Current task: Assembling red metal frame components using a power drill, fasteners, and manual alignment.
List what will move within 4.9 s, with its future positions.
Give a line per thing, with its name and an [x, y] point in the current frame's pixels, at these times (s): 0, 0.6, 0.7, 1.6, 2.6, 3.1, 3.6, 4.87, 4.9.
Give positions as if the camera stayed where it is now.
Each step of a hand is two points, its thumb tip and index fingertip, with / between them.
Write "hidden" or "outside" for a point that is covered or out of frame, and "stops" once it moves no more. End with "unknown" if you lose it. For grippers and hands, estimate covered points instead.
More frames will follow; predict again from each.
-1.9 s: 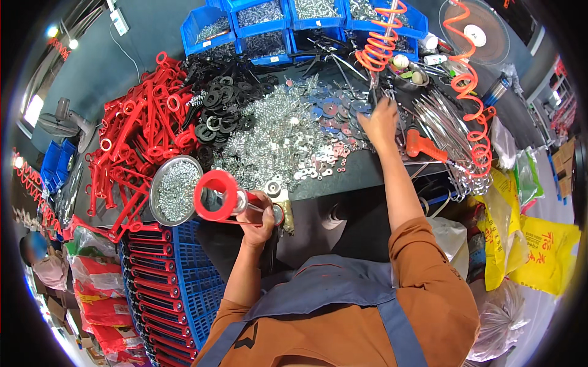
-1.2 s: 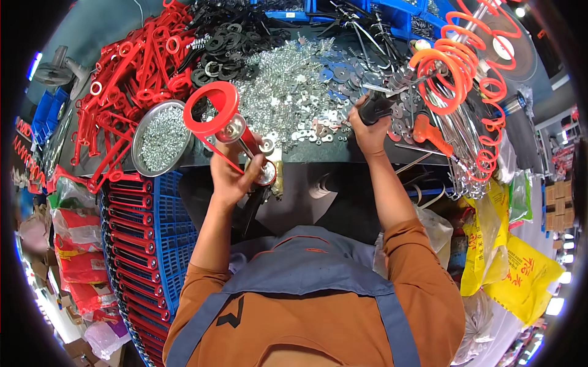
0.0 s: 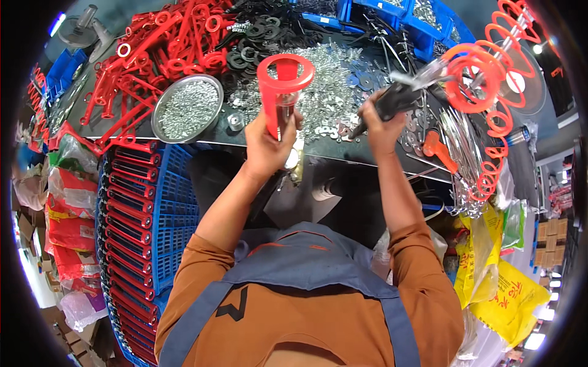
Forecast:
red caulking gun assembly: [284, 103] [292, 104] [289, 106] [200, 147] [136, 164] [137, 165] hidden hidden hidden
black pneumatic screwdriver: [388, 105] outside outside [409, 121] stops
left hand: [292, 118]/[295, 112] [298, 126]/[297, 115] [297, 124]/[295, 113] [175, 132]/[188, 119] [121, 165]/[121, 155] [126, 167]/[125, 153] [122, 161]/[117, 154] [139, 171]/[131, 164] [145, 169]/[139, 161]
right hand: [368, 103]/[377, 95] [269, 12]/outside [256, 16]/[267, 3] [289, 183]/[291, 128] [254, 209]/[251, 207] [255, 217]/[255, 210] [281, 207]/[278, 200] [464, 139]/[467, 136] [463, 147]/[466, 143]

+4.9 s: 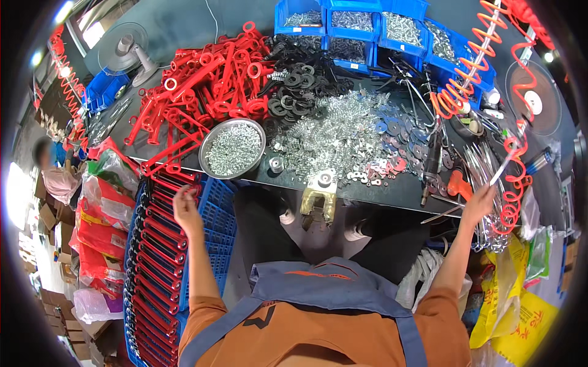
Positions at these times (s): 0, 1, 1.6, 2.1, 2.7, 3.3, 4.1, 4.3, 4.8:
red metal caulking gun frame: hidden hidden hidden hidden hidden hidden [168, 153] [153, 128] [202, 135]
black trigger handle: hidden [312, 241] [315, 235] [319, 232] [318, 231] [321, 235] stops
black ring plate: hidden hidden [322, 113] [317, 199] [321, 202] stops
left hand: [190, 195]/[184, 187] [326, 226]/[325, 204] [331, 224]/[332, 205] [306, 237]/[314, 215] [315, 220]/[317, 211] [303, 228]/[318, 215] [188, 140]/[190, 142] [174, 137]/[169, 142] [238, 176]/[228, 170]
right hand: [485, 184]/[488, 180] [346, 233]/[346, 230] [326, 116]/[325, 115] [336, 209]/[330, 199] [330, 219]/[328, 210] [393, 171]/[393, 161] [412, 175]/[414, 168] [411, 174]/[413, 168] [390, 178]/[396, 171]

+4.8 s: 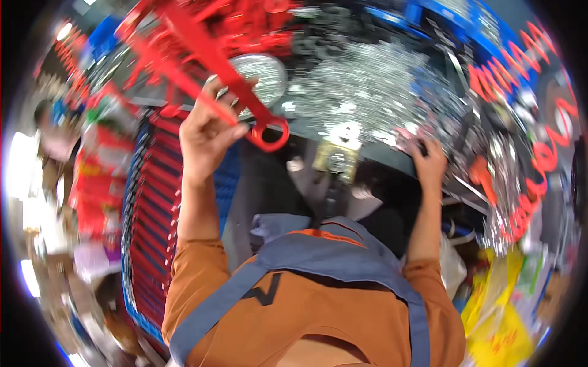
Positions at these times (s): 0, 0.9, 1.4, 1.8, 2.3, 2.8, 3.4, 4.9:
red metal caulking gun frame: [202, 69] [330, 96] [347, 113] [347, 116] [334, 109] [335, 114] [335, 114] [355, 111]
orange pneumatic drill: [482, 177] [482, 177] [482, 177] [482, 177] [482, 177] [476, 172] [493, 214] [424, 189]
left hand: [247, 121]/[234, 113] [326, 171]/[326, 131] [332, 183]/[332, 146] [331, 183]/[330, 162] [327, 179]/[331, 155] [242, 89]/[238, 76] [224, 67]/[227, 72] [335, 196]/[337, 183]
right hand: [415, 146]/[422, 140] [382, 166]/[387, 163] [358, 170]/[360, 167] [354, 181]/[350, 175] [370, 177]/[365, 165] [483, 184]/[486, 173] [479, 230]/[476, 205] [404, 212]/[404, 180]

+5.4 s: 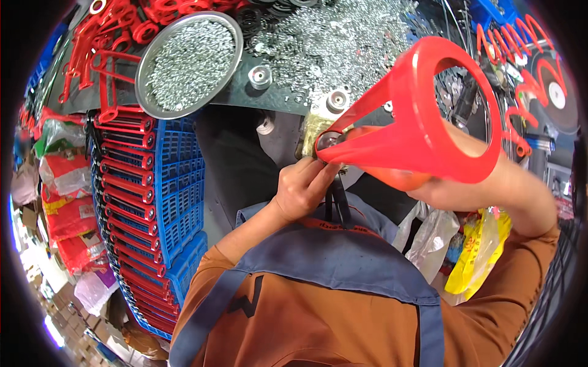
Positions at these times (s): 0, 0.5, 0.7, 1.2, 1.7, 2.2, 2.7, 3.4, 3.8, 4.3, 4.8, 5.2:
red metal caulking gun frame: [390, 124] [377, 98] [376, 81] [376, 81] [376, 81] [376, 81] [376, 81] [392, 104] [394, 96] [380, 82] [407, 100] [396, 85]
orange pneumatic drill: [395, 172] [399, 142] [448, 182] [439, 210] [426, 210] [414, 209] [433, 212] [397, 153] [391, 156] [388, 143] [390, 153] [390, 151]
left hand: [328, 173]/[334, 164] [336, 166]/[332, 164] [295, 165]/[297, 157] [300, 172]/[322, 182] [290, 178]/[299, 188] [291, 175]/[304, 196] [300, 170]/[315, 177] [346, 161]/[328, 131] [345, 158]/[329, 131] [344, 157]/[330, 129] stops
right hand: [402, 174]/[371, 149] [419, 169]/[406, 147] [436, 211]/[429, 177] [416, 238]/[410, 199] [402, 239]/[394, 205] [394, 238]/[384, 207] [408, 238]/[402, 204] [416, 187]/[403, 159] [404, 198]/[389, 156] [401, 182]/[383, 152] [400, 183]/[396, 169] [406, 193]/[385, 162]

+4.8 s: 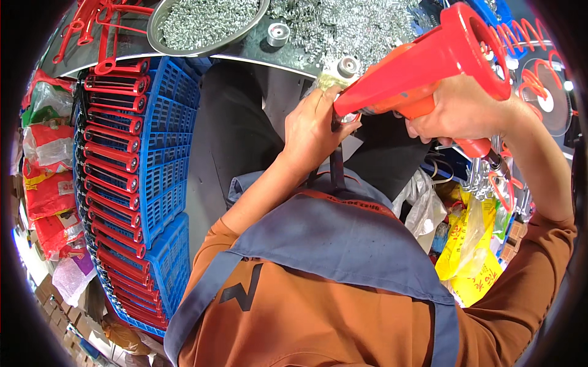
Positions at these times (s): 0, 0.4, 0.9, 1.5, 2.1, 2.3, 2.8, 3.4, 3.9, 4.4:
red metal caulking gun frame: [413, 69] [403, 56] [313, 41] [173, 64] [133, 56] [357, 72] [347, 34] [296, 15] [296, 37] [297, 27]
black pneumatic screwdriver: [460, 90] [460, 90] [460, 90] [460, 90] [460, 90] [460, 90] [460, 90] [460, 90] [455, 84] [458, 76]
orange pneumatic drill: [409, 99] [410, 97] [482, 115] [473, 125] stops
black trigger handle: [336, 165] [332, 162] [316, 151] [289, 182] [265, 167] [312, 157] [322, 136] [307, 139] stops
bluish metal disc washer: [357, 107] [357, 107] [357, 107] [381, 142] [324, 116] hidden hidden hidden [350, 97] [348, 98]
silver plunger disc: hidden hidden hidden hidden hidden hidden [419, 55] [409, 39] [322, 34] [324, 23]
left hand: [353, 124]/[341, 89] [353, 120]/[343, 86] outside [247, 131]/[373, 60] [120, 114]/[295, 19] [349, 107]/[358, 88] [364, 80]/[363, 64] [346, 81]/[345, 46] [353, 72]/[348, 59] [355, 65]/[349, 57]
right hand: [418, 129]/[410, 121] [424, 138]/[400, 113] [490, 130]/[487, 123] [343, 150]/[347, 136] [357, 90]/[356, 82] [336, 73]/[346, 61] [422, 69]/[440, 47] [400, 61]/[415, 40] [447, 81]/[451, 77] [443, 67]/[452, 67]

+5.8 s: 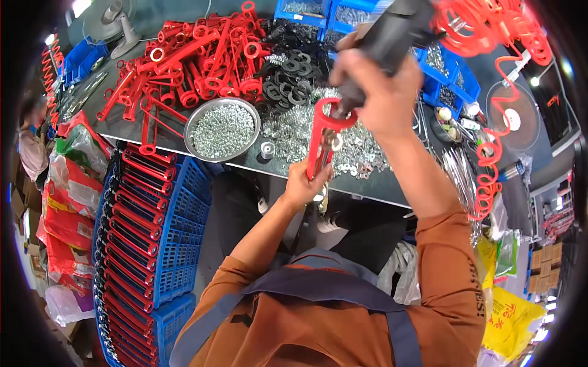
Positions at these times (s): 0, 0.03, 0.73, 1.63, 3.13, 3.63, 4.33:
red metal caulking gun frame: [323, 136] [325, 136] [214, 164] [148, 168] [148, 178] [152, 177] [153, 175]
black pneumatic screwdriver: [381, 50] [400, 57] [425, 161] [425, 161] hidden hidden hidden
black trigger handle: [299, 225] [299, 223] [271, 236] [112, 160] [117, 172] stops
silver plunger disc: [333, 141] [332, 142] [172, 146] hidden hidden hidden hidden
left hand: [326, 165]/[328, 169] [327, 166]/[328, 169] [206, 161]/[227, 153] [132, 174]/[135, 161] [129, 178]/[124, 176] [139, 157]/[118, 170] [139, 165]/[127, 167]
right hand: [348, 56]/[352, 41] [378, 49]/[381, 37] [331, 225]/[320, 190] [271, 244]/[266, 236] [297, 245]/[294, 231] [293, 251]/[289, 237] [289, 251]/[286, 237]

